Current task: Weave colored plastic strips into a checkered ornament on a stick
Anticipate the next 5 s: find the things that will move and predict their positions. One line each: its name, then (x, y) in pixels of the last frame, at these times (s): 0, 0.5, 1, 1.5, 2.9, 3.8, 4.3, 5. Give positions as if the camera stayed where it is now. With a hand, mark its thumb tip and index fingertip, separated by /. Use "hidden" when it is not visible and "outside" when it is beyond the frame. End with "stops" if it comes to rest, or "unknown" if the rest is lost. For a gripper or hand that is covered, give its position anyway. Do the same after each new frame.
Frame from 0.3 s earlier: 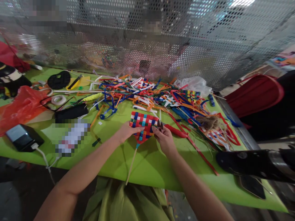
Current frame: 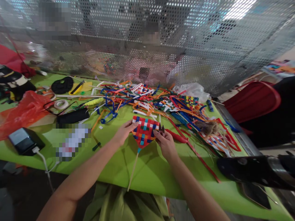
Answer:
checkered woven ornament on a stick: (144, 132) (142, 133) (144, 131) (135, 114) (131, 113) (138, 95) (164, 86) (186, 102)
small dark snips: (161, 130) (159, 130) (162, 129) (169, 131) hidden hidden hidden hidden
left hand: (140, 123)/(141, 123) (136, 120)/(137, 122) (137, 120)/(138, 124) (136, 122)/(135, 124) (142, 125)/(139, 126) (141, 124)/(144, 125) (139, 123)/(141, 127) (139, 122)/(141, 126)
right hand: (153, 131)/(155, 134) (150, 132)/(150, 131) (154, 130)/(154, 131) (168, 131)/(169, 128) (140, 139)/(138, 139) (156, 137)/(151, 138) (174, 134)/(169, 135) (158, 120)/(157, 118)

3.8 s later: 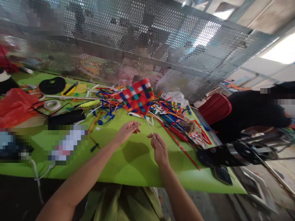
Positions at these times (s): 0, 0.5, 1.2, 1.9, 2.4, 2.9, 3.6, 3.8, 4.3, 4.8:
checkered woven ornament on a stick: (137, 98) (158, 92) (174, 106) (178, 103) stops
long white plastic strip: hidden hidden (140, 116) (137, 121) (137, 121) (143, 120) (150, 122) (151, 122) (161, 110) (141, 115)
left hand: (139, 123)/(141, 125) (137, 123)/(138, 127) (137, 122)/(137, 126) (140, 125)/(137, 127) (138, 124)/(135, 127) (136, 123)/(134, 113) (134, 125)/(135, 122) (137, 127)/(135, 123) (129, 123)/(131, 123) (140, 127)/(141, 125)
right hand: (152, 135)/(147, 137) (166, 131)/(162, 133) (151, 121)/(150, 119) (138, 132)/(139, 133) (143, 133)/(141, 133) (148, 129)/(147, 131) (165, 119)/(166, 124) (167, 119)/(168, 124) (175, 118)/(177, 123) (149, 126)/(148, 127)

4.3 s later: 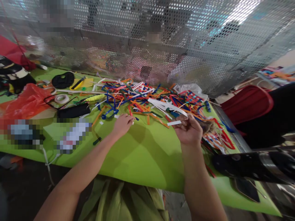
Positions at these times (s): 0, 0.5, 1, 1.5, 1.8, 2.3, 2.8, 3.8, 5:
long white plastic strip: (169, 106) (146, 111) (133, 111) (148, 120) (135, 112) (140, 123) (143, 116) (149, 154) (152, 154)
left hand: (133, 119)/(136, 119) (144, 124)/(145, 122) (142, 123)/(142, 126) (144, 126)/(144, 129) (140, 124)/(142, 125) (141, 124)/(141, 126) (140, 125)/(140, 127) (146, 126)/(149, 126) (142, 125)/(142, 127)
right hand: (187, 116)/(188, 122) (154, 124)/(152, 124) (144, 127)/(142, 129) (143, 126)/(144, 131) (143, 126)/(142, 129) (143, 128)/(143, 131) (142, 129)/(141, 133) (145, 126)/(144, 132) (144, 130)/(142, 135)

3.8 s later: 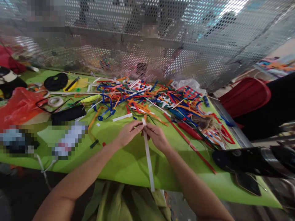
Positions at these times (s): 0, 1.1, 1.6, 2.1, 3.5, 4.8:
long white plastic strip: (148, 155) (152, 154) (153, 155) (134, 131) (142, 147) (137, 151)
left hand: (144, 126)/(147, 125) (140, 124)/(140, 126) (140, 125)/(142, 126) (127, 114)/(128, 112) (142, 132)/(144, 128) (142, 128)/(141, 131)
right hand: (143, 126)/(142, 132) (142, 129)/(140, 135) (141, 129)/(140, 133) (137, 130)/(131, 125) (211, 191)/(201, 191) (144, 121)/(146, 127)

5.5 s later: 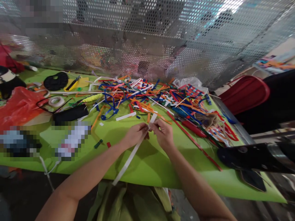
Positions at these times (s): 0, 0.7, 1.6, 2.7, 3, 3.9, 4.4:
long white plastic strip: (135, 149) (127, 153) (137, 141) (173, 112) (171, 112) (192, 110) (188, 129)
right hand: (150, 123)/(153, 129) (145, 130)/(150, 137) (151, 122)/(152, 124) (160, 115)/(159, 119) (149, 121)/(148, 126) (150, 121)/(148, 126) (146, 126)/(146, 132)

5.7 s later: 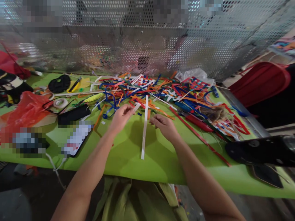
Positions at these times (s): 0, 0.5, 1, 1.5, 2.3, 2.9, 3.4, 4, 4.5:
folded white plastic strip: (135, 109) (151, 116) (145, 119) (146, 121) (148, 123) (145, 119) (169, 109) (193, 99) (173, 106)
left hand: (135, 109)/(134, 111) (146, 123)/(146, 124) (144, 117)/(144, 119) (144, 118)/(143, 120) (147, 122)/(147, 124) (141, 113)/(142, 114) (147, 124)/(149, 126) (142, 121)/(144, 120) (148, 123)/(151, 120)
right hand: (150, 117)/(150, 123) (151, 118)/(152, 121) (145, 121)/(145, 124) (145, 120)/(145, 124) (145, 121)/(147, 125) (146, 120)/(147, 124) (170, 108)/(165, 109) (180, 104)/(176, 109) (171, 106)/(167, 111)

